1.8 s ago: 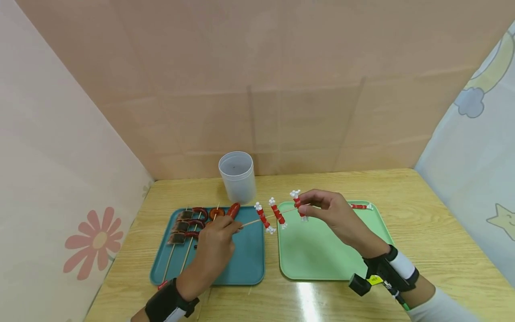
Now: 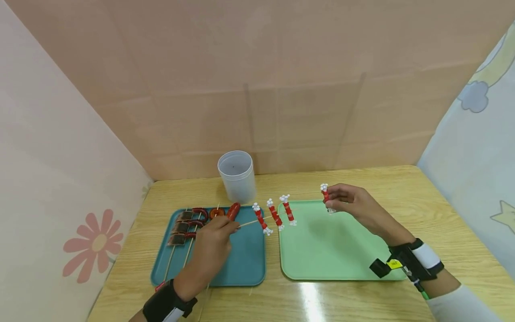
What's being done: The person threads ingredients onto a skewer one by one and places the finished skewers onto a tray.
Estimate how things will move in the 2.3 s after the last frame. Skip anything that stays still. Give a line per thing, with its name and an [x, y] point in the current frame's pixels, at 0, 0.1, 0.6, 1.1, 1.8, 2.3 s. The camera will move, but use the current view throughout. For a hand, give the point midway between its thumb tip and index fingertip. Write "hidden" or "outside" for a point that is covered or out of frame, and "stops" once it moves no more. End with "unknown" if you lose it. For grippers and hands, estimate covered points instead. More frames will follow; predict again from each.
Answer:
red and white toy food piece: [327, 199] [322, 201] [314, 207] [311, 205] [305, 206] hidden
right hand: [332, 203] [326, 206] [316, 212] [314, 209] [307, 210] unknown

